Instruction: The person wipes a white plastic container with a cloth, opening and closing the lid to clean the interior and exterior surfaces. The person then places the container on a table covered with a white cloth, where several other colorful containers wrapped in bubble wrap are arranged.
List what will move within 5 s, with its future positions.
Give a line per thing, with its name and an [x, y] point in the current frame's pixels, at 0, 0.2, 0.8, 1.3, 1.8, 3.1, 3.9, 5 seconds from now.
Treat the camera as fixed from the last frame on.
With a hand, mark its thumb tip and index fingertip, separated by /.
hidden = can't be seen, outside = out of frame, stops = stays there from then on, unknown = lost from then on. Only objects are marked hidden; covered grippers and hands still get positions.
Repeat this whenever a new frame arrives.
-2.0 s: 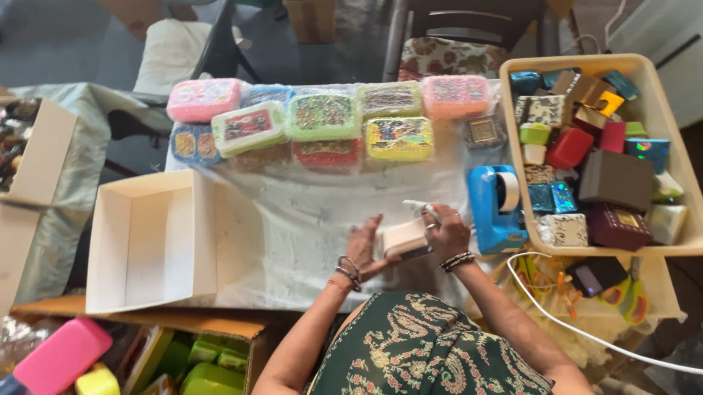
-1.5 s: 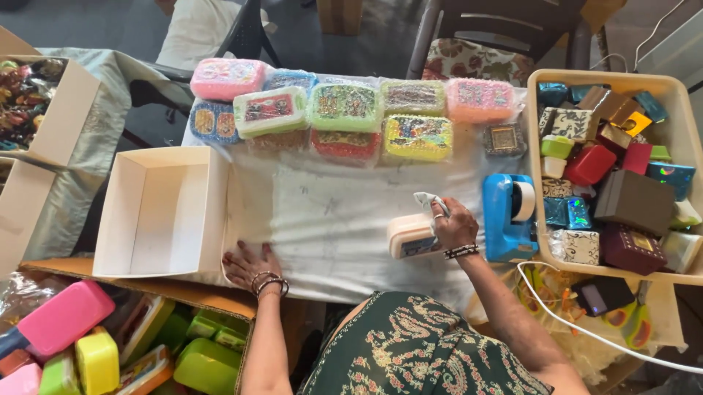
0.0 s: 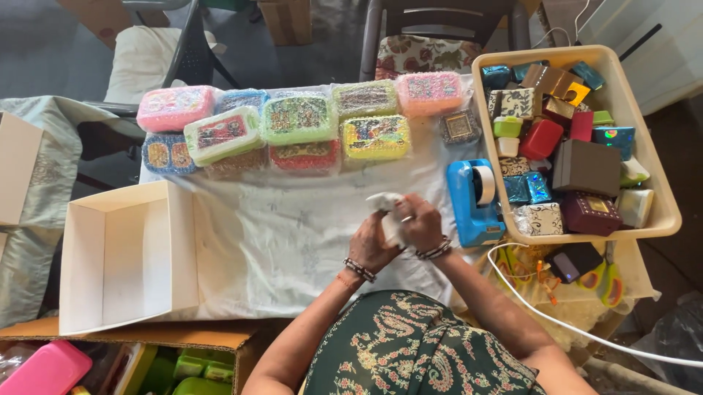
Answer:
white plastic container with cartoon lid: [392, 228] [385, 231] [387, 234] [389, 233] [386, 236] [391, 223] [383, 196] [383, 196]
small white wiping cloth: [386, 203] [374, 210] [389, 203] [379, 208] [397, 208] [402, 233] [440, 210] [450, 211]
left hand: [404, 244]/[385, 212] [395, 237]/[378, 212] [393, 253]/[373, 223] [395, 250]/[380, 222] [393, 254]/[374, 232] [305, 250]/[286, 232] [307, 250]/[289, 234] [307, 253]/[291, 238]
right hand: [401, 202]/[401, 200] [383, 216]/[384, 206] [403, 204]/[392, 204] [389, 210]/[392, 205] [403, 201]/[407, 200] [407, 235]/[407, 229] [430, 222]/[437, 202] [415, 264]/[415, 240]

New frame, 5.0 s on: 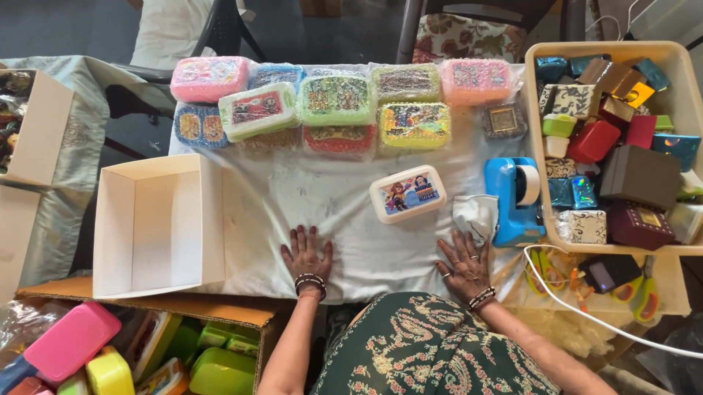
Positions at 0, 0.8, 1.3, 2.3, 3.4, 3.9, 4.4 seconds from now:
left hand: [328, 243]/[312, 226] [332, 246]/[318, 225] [336, 246]/[322, 225] [353, 271]/[347, 254] [390, 269]/[382, 247] [391, 266]/[383, 245] [401, 257]/[394, 242]
right hand: [437, 263]/[440, 239] [451, 271]/[456, 249] [464, 280]/[471, 258] [480, 302]/[479, 289] [515, 300]/[537, 297] [506, 301]/[516, 296] [524, 314]/[530, 318]

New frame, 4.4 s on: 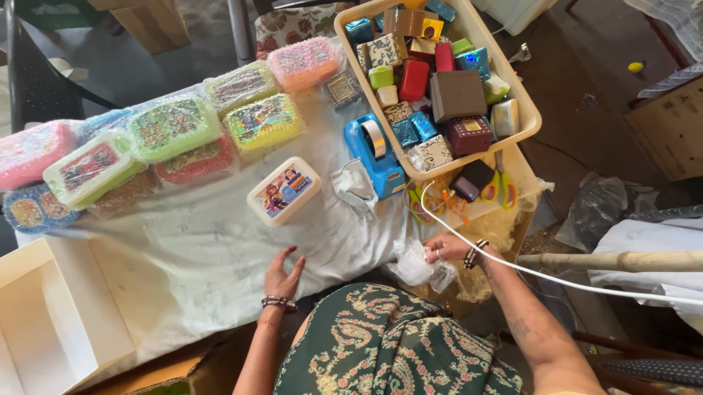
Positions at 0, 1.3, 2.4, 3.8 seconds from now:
clear bubble wrap strip: [422, 266] [295, 265] [338, 250] [397, 279]
left hand: [301, 260]/[291, 248] [219, 266]/[230, 254] [305, 292]/[289, 258] [328, 276]/[329, 262]
right hand: [429, 263]/[435, 263] [363, 222]/[360, 224] [373, 198]/[367, 206] [406, 284]/[396, 272]

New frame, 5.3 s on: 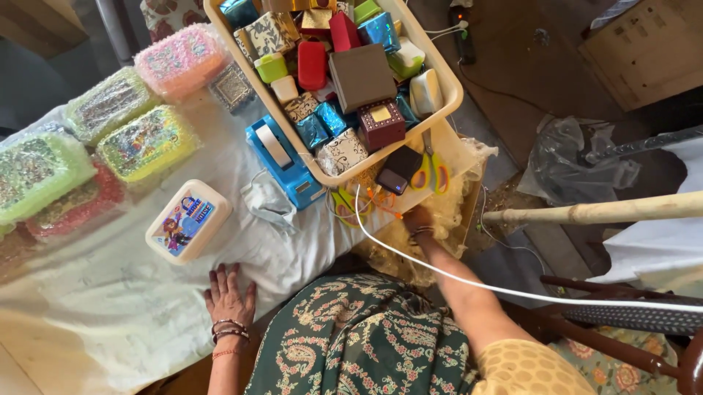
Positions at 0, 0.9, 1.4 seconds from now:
left hand: [253, 284]/[236, 264] [253, 286]/[236, 266] [253, 300]/[244, 274]
right hand: [406, 209]/[408, 209] [413, 218]/[415, 222] [485, 211]/[480, 209]

